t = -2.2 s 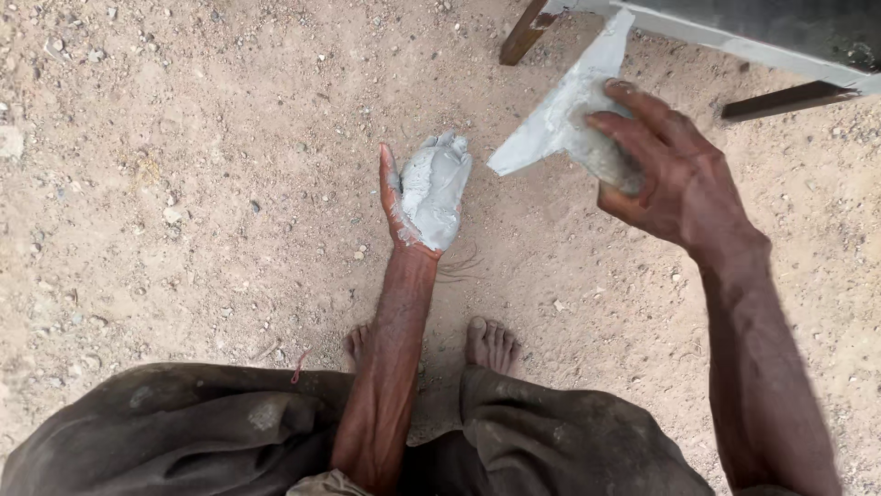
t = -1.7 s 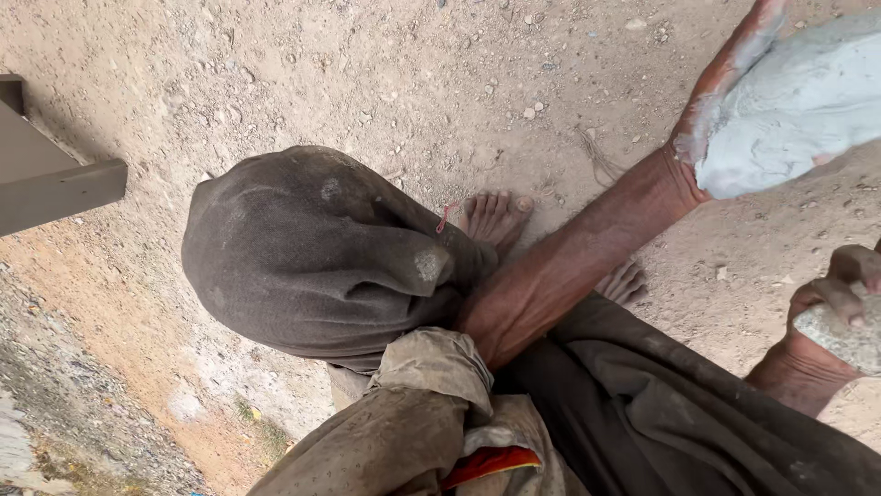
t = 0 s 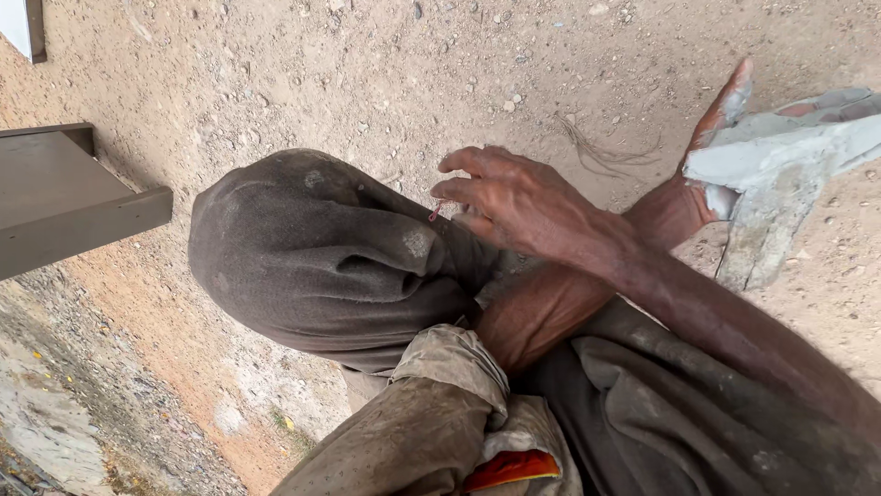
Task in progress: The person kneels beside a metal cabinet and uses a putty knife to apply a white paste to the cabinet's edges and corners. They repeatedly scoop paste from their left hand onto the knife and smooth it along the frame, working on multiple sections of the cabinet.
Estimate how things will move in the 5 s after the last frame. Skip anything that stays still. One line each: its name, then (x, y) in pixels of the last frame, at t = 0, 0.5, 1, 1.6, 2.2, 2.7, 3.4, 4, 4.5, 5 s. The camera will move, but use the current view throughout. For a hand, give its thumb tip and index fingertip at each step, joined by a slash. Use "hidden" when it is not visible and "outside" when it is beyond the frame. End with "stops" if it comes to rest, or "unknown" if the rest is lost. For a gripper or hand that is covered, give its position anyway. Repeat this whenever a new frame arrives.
T-shaped putty knife: (785, 182) (747, 236) (800, 123) (806, 141) (785, 220) outside outside outside outside outside
lump of pale grey putty: (736, 152) (711, 192) (736, 110) (766, 60) (845, 14) (676, 6) outside (714, 14) (720, 38) (715, 36)
small red string: (435, 211) (481, 119) outside stops
left hand: (722, 60)/(812, 81) (743, 63)/(832, 89) outside/(855, 27) outside outside outside outside outside outside outside

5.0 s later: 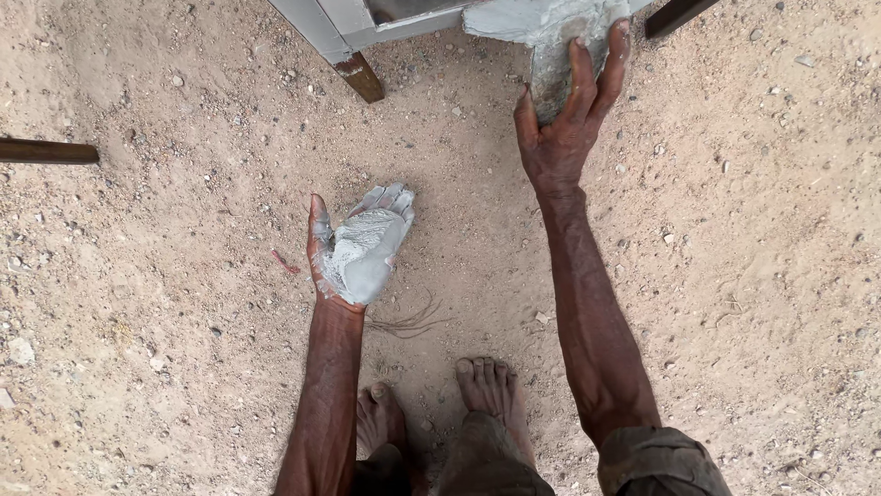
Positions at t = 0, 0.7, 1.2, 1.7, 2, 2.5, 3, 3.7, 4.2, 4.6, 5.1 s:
T-shaped putty knife: (567, 34) (578, 41) (583, 109) (673, 70) (666, 25) (672, 45) outside (648, 11) (646, 28) (613, 56) (639, 27)
lump of pale grey putty: (366, 252) (373, 254) (380, 267) (378, 275) (374, 265) (402, 256) (399, 257) (416, 256) stops
left hand: (309, 201)/(377, 188) (317, 201)/(386, 192) (319, 207)/(398, 193) (321, 221)/(392, 206) (320, 214)/(386, 202) (351, 204)/(412, 196) (348, 203)/(409, 195) (368, 202)/(425, 197) (375, 203)/(432, 197) stops
right hand: (531, 80)/(578, 45) (542, 91)/(588, 54) (555, 156)/(592, 99) (618, 126)/(679, 84) (617, 72)/(684, 31) (614, 85)/(675, 57) (619, 36)/(687, 6) (599, 63)/(658, 30) (595, 88)/(649, 50) (587, 111)/(632, 59) (596, 82)/(654, 34)

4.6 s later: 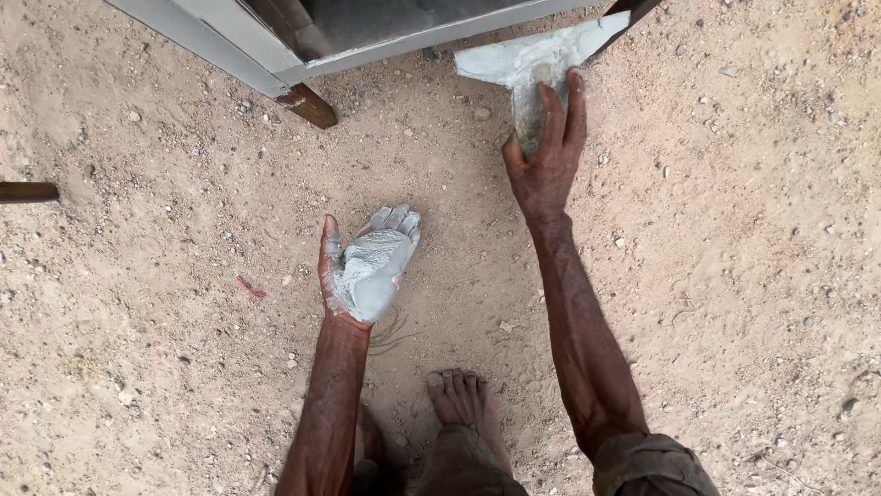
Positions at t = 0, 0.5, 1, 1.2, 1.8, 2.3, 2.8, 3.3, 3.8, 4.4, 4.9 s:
T-shaped putty knife: (540, 73) (555, 47) (566, 170) (529, 230) (530, 235) (450, 188) (453, 114) (548, 218) (526, 241) (485, 354) (452, 396)
lump of pale grey putty: (373, 270) (372, 273) (377, 246) (396, 260) (353, 267) (334, 273) (352, 280) (406, 272) (387, 242) (464, 325) (429, 365)
left hand: (323, 221)/(385, 209) (326, 222)/(384, 213) (318, 196)/(387, 174) (320, 215)/(406, 171) (268, 240)/(355, 184) (249, 249)/(338, 204) (281, 253)/(352, 220) (332, 231)/(422, 200) (315, 200)/(423, 167) (424, 210)/(456, 126) (364, 271)/(391, 165)
right hand: (525, 124)/(554, 76) (527, 97)/(565, 54) (568, 227)/(574, 164) (529, 292)/(505, 232) (530, 296)/(511, 220) (478, 234)/(467, 187) (478, 154)/(469, 104) (562, 266)/(532, 217) (559, 282)/(529, 230) (544, 343)/(449, 359) (518, 381)/(425, 404)

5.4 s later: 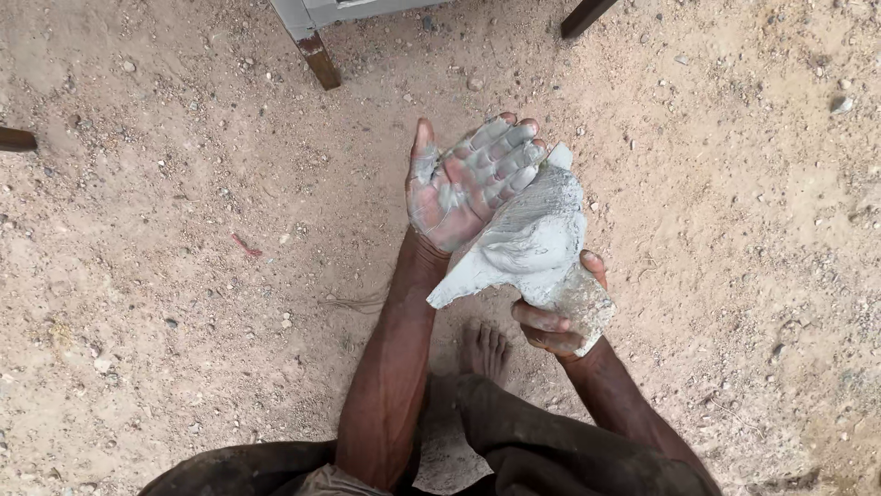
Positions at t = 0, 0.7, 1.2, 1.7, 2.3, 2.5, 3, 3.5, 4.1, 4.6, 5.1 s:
T-shaped putty knife: (544, 262) (562, 170) outside (685, 166) outside outside hidden hidden hidden hidden outside
lump of pale grey putty: (530, 237) (523, 147) (612, 146) (616, 126) (592, 114) (586, 127) (589, 141) (594, 145) (595, 142) (593, 144) (589, 150)
left hand: (419, 116)/(511, 114) (463, 94)/(541, 84) (547, 30)/(716, 21) (655, 35)/(645, 87) (572, 31)/(612, 59) (568, 41)/(603, 66) (561, 62)/(595, 84) (570, 68)/(597, 93) (576, 68)/(601, 93) (573, 76)/(593, 105) (565, 78)/(585, 110)
right hand: (591, 252)/(517, 246) (551, 243)/(569, 165) outside/(811, 167) (701, 227)/(697, 165) outside outside unknown

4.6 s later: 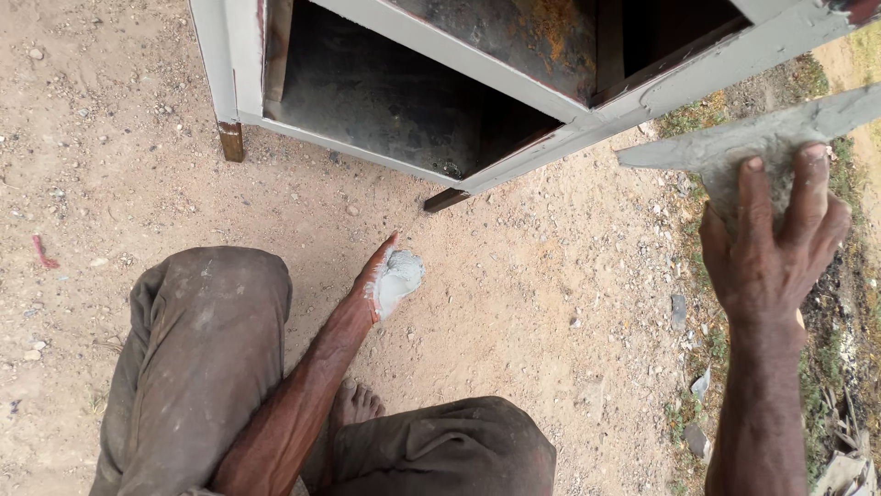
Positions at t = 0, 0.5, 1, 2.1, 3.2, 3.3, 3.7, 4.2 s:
T-shaped putty knife: (754, 152) (663, 117) (653, 114) (535, 284) (532, 284) (569, 232) (584, 150) (580, 143)
lump of pale grey putty: (396, 280) (391, 282) (394, 283) (416, 274) (382, 254) (381, 261) stops
left hand: (395, 230)/(403, 253) (389, 229)/(396, 254) (391, 231)/(401, 253) (376, 224)/(444, 228) (360, 210)/(389, 218) (358, 215)/(388, 222) (350, 220)/(379, 228) (356, 224)/(381, 231)
right hand: (740, 201)/(754, 166) (664, 183)/(665, 147) (655, 174)/(652, 140) (566, 325)/(533, 282) (521, 321)/(536, 281) (551, 277)/(574, 244) (601, 204)/(589, 175) (603, 196)/(586, 171)

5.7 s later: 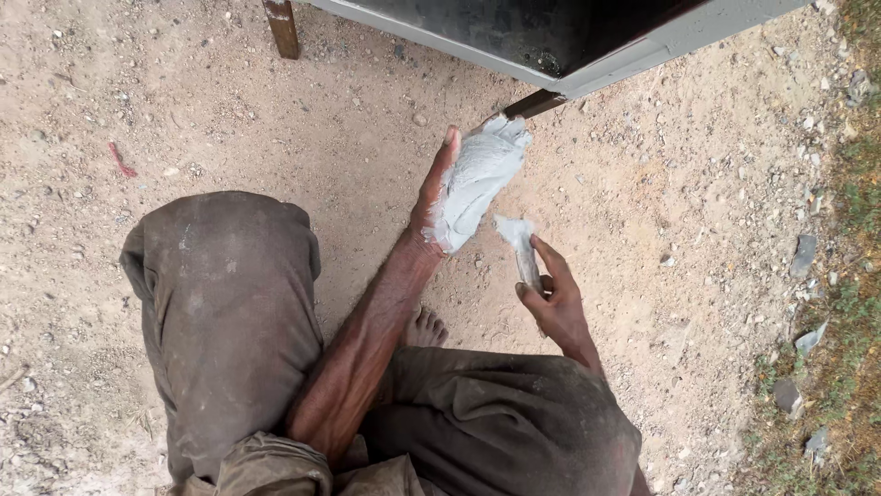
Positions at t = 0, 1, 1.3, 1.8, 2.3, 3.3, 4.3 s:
T-shaped putty knife: (522, 248) (666, 63) (655, 58) (673, 56) (671, 117) (600, 83) (627, 228)
lump of pale grey putty: (478, 179) (433, 189) (433, 191) (434, 196) (437, 198) (430, 206) (462, 203)
left hand: (445, 144)/(498, 132) (397, 145)/(435, 149) (397, 147)/(438, 151) (401, 149)/(431, 154) (406, 151)/(440, 159) (404, 160)/(431, 168) (437, 156)/(488, 163)
right hand: (516, 284)/(532, 232) (691, 128)/(678, 94) (689, 121)/(667, 86) (695, 114)/(684, 82) (670, 161)/(675, 131) (612, 131)/(603, 103) (643, 267)/(626, 215)

